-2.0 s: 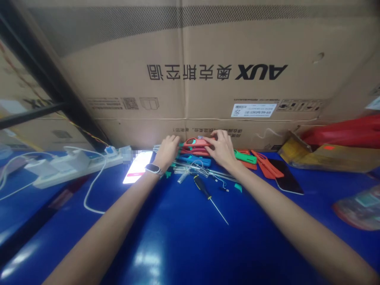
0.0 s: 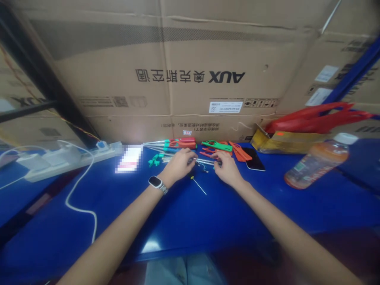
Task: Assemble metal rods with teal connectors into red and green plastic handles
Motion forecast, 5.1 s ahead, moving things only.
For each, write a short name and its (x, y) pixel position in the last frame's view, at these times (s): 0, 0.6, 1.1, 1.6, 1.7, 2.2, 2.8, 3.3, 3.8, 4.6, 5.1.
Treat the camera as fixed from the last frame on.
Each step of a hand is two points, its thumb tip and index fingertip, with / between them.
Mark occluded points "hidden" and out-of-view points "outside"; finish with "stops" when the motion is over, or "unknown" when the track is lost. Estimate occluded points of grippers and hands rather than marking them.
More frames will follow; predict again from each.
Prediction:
green plastic handle half: (218, 147) (219, 146) (218, 144) (191, 171) (181, 177) (170, 184) stops
green plastic handle half: (218, 145) (220, 143) (220, 140) (193, 166) (180, 173) (158, 171) (170, 145) (164, 149) (155, 151) stops
metal rod with wires and small clear gas tank: hidden hidden hidden hidden hidden hidden hidden hidden (174, 161) (164, 157) (157, 151)
left hand: (195, 160)/(198, 160) (205, 144)/(210, 143) (209, 145)/(209, 142) (187, 176)/(188, 166) (179, 182)/(179, 173) (165, 173)/(168, 165) (165, 145)/(168, 140) (161, 149)/(162, 145) (172, 167)/(170, 167) (157, 158)/(159, 160) (162, 147)/(166, 150)

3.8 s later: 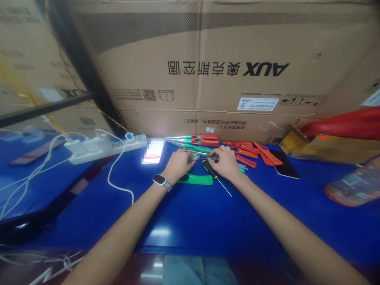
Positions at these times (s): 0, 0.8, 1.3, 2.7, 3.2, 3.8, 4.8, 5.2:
metal rod with wires and small clear gas tank: (197, 157) (186, 152) (184, 146) stops
left hand: (194, 163)/(192, 162) (180, 152)/(181, 155) (191, 141)/(192, 145) (185, 141)/(183, 144) (186, 143)/(187, 144) (187, 142)/(188, 141) (187, 146)/(186, 141) (191, 147)/(189, 147)
right hand: (209, 158)/(211, 157) (202, 151)/(201, 153) (200, 152)/(199, 151) (203, 144)/(200, 147) (198, 149)/(199, 150) (198, 152)/(196, 149) (196, 156)/(196, 158) (200, 150)/(200, 153)

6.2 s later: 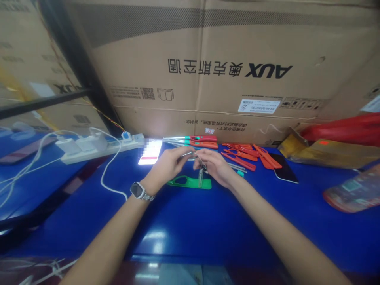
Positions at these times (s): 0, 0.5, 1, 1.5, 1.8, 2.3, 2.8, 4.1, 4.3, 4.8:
metal rod with wires and small clear gas tank: (186, 154) (184, 156) (183, 159) (183, 163) (184, 164) (185, 162) (184, 162) (186, 168) (186, 168) (190, 168)
left hand: (190, 157)/(197, 152) (187, 158)/(190, 155) (184, 161)/(189, 159) (180, 171)/(188, 167) (183, 167)/(190, 168) (190, 162)/(188, 170) (190, 161)/(187, 169) (191, 157)/(192, 170) (191, 158)/(192, 170) (192, 165)/(196, 169)
right hand: (197, 155)/(196, 157) (200, 166)/(199, 163) (203, 162)/(204, 162) (205, 160)/(203, 160) (208, 162)/(204, 162) (199, 167)/(196, 167) (196, 165)/(192, 166) (196, 168)/(197, 171) (196, 167)/(196, 170) (197, 170)/(192, 165)

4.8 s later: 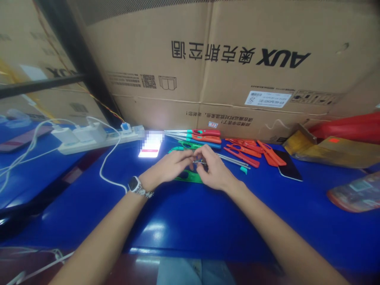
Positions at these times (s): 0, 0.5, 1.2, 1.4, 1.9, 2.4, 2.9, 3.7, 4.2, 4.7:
metal rod with wires and small clear gas tank: (192, 162) (188, 157) (186, 155) (186, 155) (187, 156) (188, 156) (188, 157) (185, 151) (186, 157) (179, 166)
left hand: (195, 158)/(198, 163) (194, 157)/(190, 164) (191, 154)/(186, 163) (191, 152)/(186, 164) (192, 155)/(188, 163) (195, 158)/(192, 164) (195, 159)/(192, 165) (189, 151)/(188, 154) (190, 158)/(186, 161) (179, 165)/(183, 165)
right hand: (199, 164)/(194, 158) (202, 167)/(198, 152) (200, 160)/(199, 158) (200, 158)/(202, 163) (200, 155)/(203, 160) (198, 156)/(202, 160) (197, 157)/(197, 159) (200, 165)/(203, 163) (198, 166)/(200, 165) (193, 178)/(192, 177)

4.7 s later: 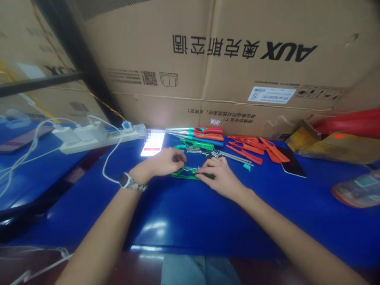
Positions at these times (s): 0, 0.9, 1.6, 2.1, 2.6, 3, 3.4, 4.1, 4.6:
green plastic handle half: (192, 175) (192, 175) (192, 175) (192, 175) (189, 173) (192, 136) (199, 175) (194, 176) (194, 176)
green plastic handle half: (199, 145) (199, 145) (199, 145) (195, 154) (188, 145) (183, 139) (198, 148) (194, 150) (192, 145)
metal rod with wires and small clear gas tank: (183, 165) (190, 162) (190, 162) (182, 166) (182, 166) (182, 166) (182, 166) (176, 165) (176, 165)
left hand: (182, 164)/(186, 164) (195, 164)/(194, 166) (194, 164)/(193, 161) (197, 162)/(197, 143) (186, 150)/(185, 142) (185, 145)/(181, 136) (198, 181)/(196, 171) (179, 166)/(181, 164) (176, 165)/(179, 163)
right hand: (196, 176)/(195, 175) (198, 164)/(197, 165) (205, 150)/(205, 148) (204, 158)/(205, 159) (194, 177)/(196, 176) (205, 140)/(205, 141) (204, 149)/(199, 148) (204, 157)/(205, 157) (200, 151)/(202, 152)

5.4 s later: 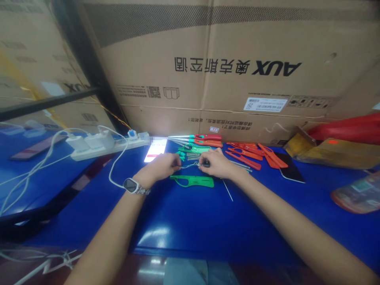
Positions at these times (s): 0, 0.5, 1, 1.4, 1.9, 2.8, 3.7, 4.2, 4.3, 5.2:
green plastic handle half: (194, 181) (194, 181) (194, 181) (194, 181) (197, 182) (195, 176) stops
metal rod with wires and small clear gas tank: (179, 167) (181, 166) (182, 168) (188, 170) (188, 171) (189, 171) (187, 169) (188, 169) stops
left hand: (179, 169)/(179, 168) (179, 171)/(181, 169) (182, 172)/(185, 166) (190, 176)/(193, 175) (189, 179)/(191, 178) (187, 176)/(189, 177) (184, 173)/(189, 175) (185, 173)/(189, 177) (186, 173)/(188, 178) (191, 175)/(193, 177)
right hand: (199, 167)/(201, 166) (200, 171)/(197, 160) (200, 172)/(196, 168) (201, 172)/(195, 167) (200, 182)/(199, 179) (199, 180)/(195, 178) (199, 180)/(195, 176) (199, 181)/(198, 181) stops

